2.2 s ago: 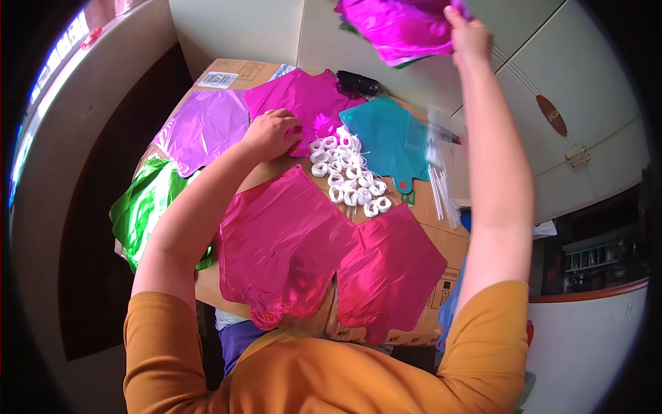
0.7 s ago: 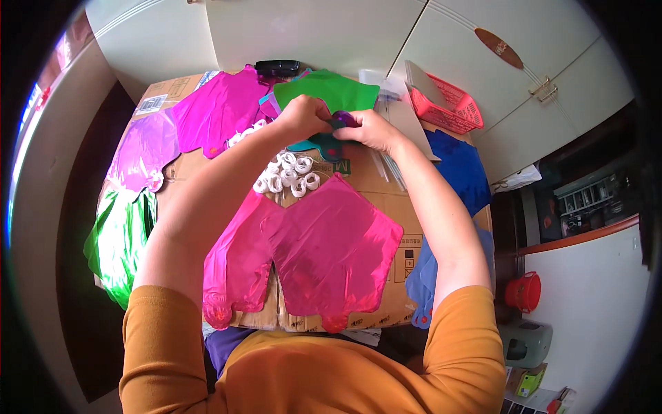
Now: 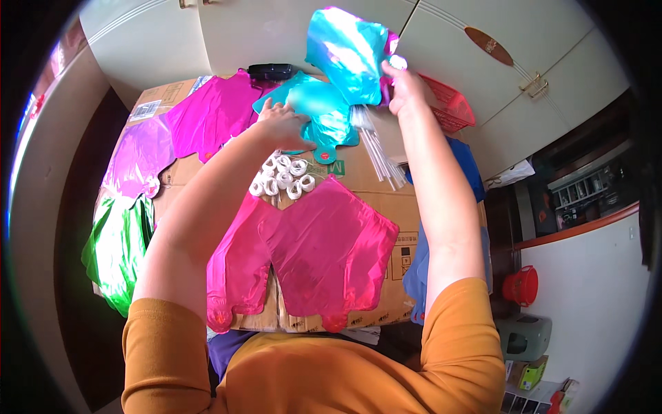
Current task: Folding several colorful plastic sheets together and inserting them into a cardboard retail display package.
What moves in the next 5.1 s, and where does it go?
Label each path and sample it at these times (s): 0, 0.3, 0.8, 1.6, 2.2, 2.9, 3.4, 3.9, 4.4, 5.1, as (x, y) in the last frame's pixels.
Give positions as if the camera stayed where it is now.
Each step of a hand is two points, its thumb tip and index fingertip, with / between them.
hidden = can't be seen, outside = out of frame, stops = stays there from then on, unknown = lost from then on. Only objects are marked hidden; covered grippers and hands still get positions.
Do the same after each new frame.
stack of colorful foil sheets: (352, 54) (376, 47) (529, 121) (449, 156) (445, 149) (538, 189) (468, 243) (463, 250) (466, 244) (574, 235)
teal foil sheet: (346, 57) (372, 45) (526, 121) hidden hidden hidden hidden hidden hidden hidden
dark blue foil sheet: (461, 166) (461, 166) (461, 166) (452, 190) (458, 182) (551, 217) hidden hidden hidden hidden
light blue foil sheet: (420, 269) (420, 269) (420, 269) (420, 269) (420, 269) (420, 269) (420, 269) (442, 287) (455, 270) (570, 245)
left hand: (312, 149)/(306, 119) (312, 150)/(306, 120) (377, 170)/(388, 157) (425, 182)/(423, 178) (423, 193)/(423, 180) (439, 202)/(442, 190) (417, 295)/(427, 294) (440, 285)/(445, 280) (429, 289)/(437, 277) (434, 284)/(442, 262)
right hand: (379, 61)/(385, 57) (424, 22)/(422, 23) (570, 95)/(574, 91) (444, 179)/(443, 174) (455, 165)/(455, 159) (544, 203)/(546, 202) (465, 280)/(467, 274) (449, 287)/(451, 278) (461, 275)/(462, 267) (580, 226)/(581, 223)

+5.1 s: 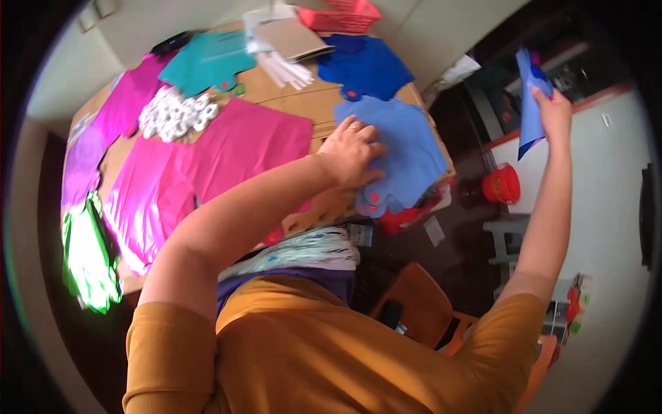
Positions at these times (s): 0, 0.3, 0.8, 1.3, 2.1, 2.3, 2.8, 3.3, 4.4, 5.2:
stack of colorful foil sheets: (533, 98) (313, 41) (245, 162) (245, 178) (254, 209) (257, 201) (247, 209) (262, 206) (266, 204) (255, 203)
reddish-pink foil sheet: (248, 150) (248, 150) (266, 237) (273, 234) hidden hidden hidden hidden hidden hidden
left hand: (380, 172)/(382, 148) (335, 254)/(340, 233) (261, 289)/(264, 288) (248, 257)/(286, 253) (263, 259)/(291, 251) (284, 259)/(295, 260) (281, 265)/(285, 266) (284, 267)/(289, 267) (273, 261)/(279, 263) (276, 263)/(281, 258)
right hand: (535, 86)/(537, 86) (335, 100)/(332, 82) (267, 209)/(266, 195) (280, 216)/(282, 196) (322, 240)/(333, 236) (313, 235)/(311, 240) (311, 227)/(305, 225) (310, 188)/(304, 171) (316, 159)/(308, 152) (307, 250)/(301, 245)

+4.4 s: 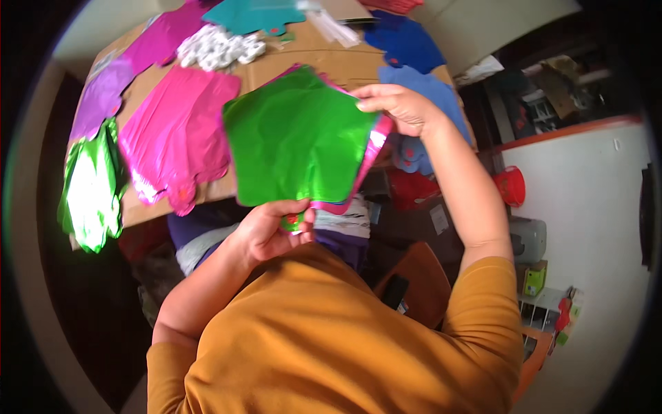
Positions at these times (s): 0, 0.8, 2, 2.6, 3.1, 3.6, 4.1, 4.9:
left hand: (303, 199)/(308, 203) (306, 202)/(311, 198) (329, 199)/(334, 202) (328, 194)/(332, 197) (323, 192)/(330, 190) (328, 190)/(330, 195) (331, 189)/(335, 194) (317, 187)/(328, 186)
right hand: (359, 103)/(349, 98) (341, 190)/(333, 187) (301, 67)/(304, 70) (293, 63)/(305, 66) (316, 73)/(309, 68) (302, 60)/(310, 70) (299, 64)/(311, 68) (304, 69)/(294, 67)

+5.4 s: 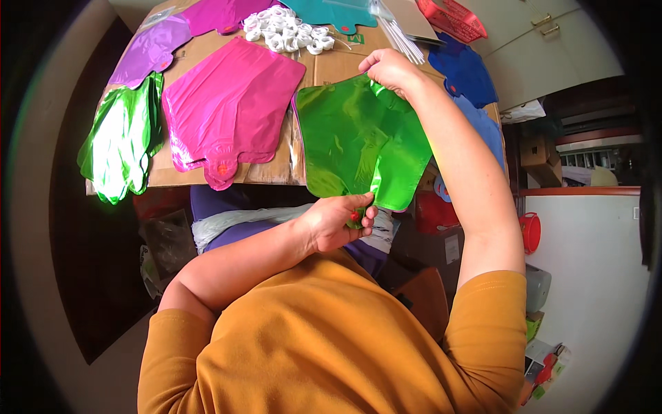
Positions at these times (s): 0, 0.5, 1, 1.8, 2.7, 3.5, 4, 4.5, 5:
stack of colorful foil sheets: (362, 141) (364, 141) (362, 141) (364, 142) (363, 148) (369, 144) (378, 139) (373, 139) (368, 136)
right hand: (372, 72)/(359, 70) (363, 67)/(372, 75) (359, 63)/(365, 66) (370, 77)/(357, 70) (329, 132)/(307, 130) (327, 128)/(327, 127) (357, 126)/(350, 119) (350, 121)/(346, 114) (336, 96)/(316, 91)

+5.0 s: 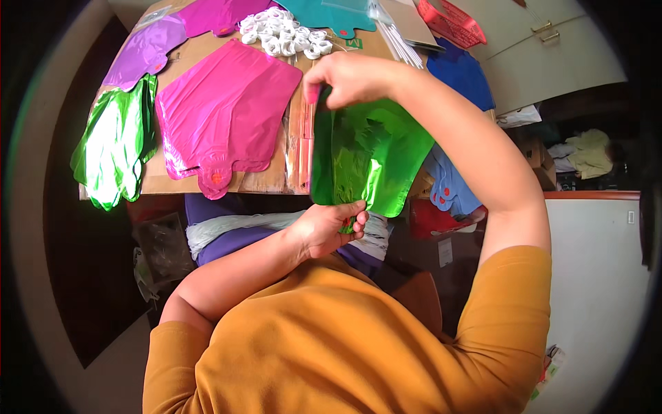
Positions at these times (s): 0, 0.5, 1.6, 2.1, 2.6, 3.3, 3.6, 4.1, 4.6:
right hand: (336, 103)/(316, 98) (310, 102)/(302, 96) (315, 104)/(300, 97) (325, 87)/(312, 89) (313, 102)/(312, 104) (387, 129)/(380, 123) (378, 124)/(373, 119) (318, 104)/(300, 105) (315, 89)/(304, 92)

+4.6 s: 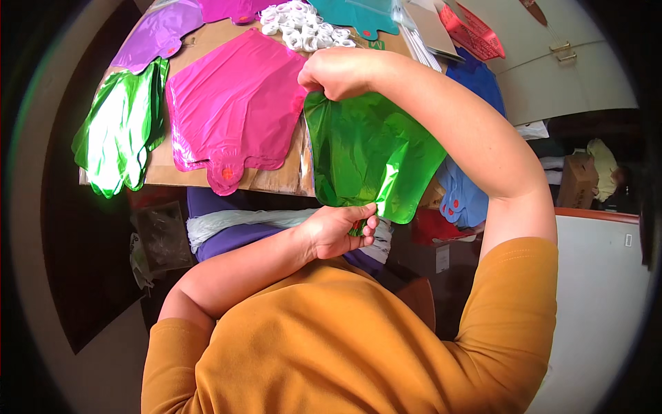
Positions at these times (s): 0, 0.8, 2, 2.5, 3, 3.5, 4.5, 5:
stack of colorful foil sheets: (372, 148) (377, 162) (385, 152) (385, 150) (386, 151) (385, 156) (389, 152) (389, 141)
right hand: (332, 88)/(321, 91) (340, 153)/(328, 150) (385, 137)/(377, 128) (377, 133)/(368, 124) (379, 134)/(373, 126) (378, 135)/(375, 129) (405, 221)/(408, 236) (411, 147)/(406, 144)

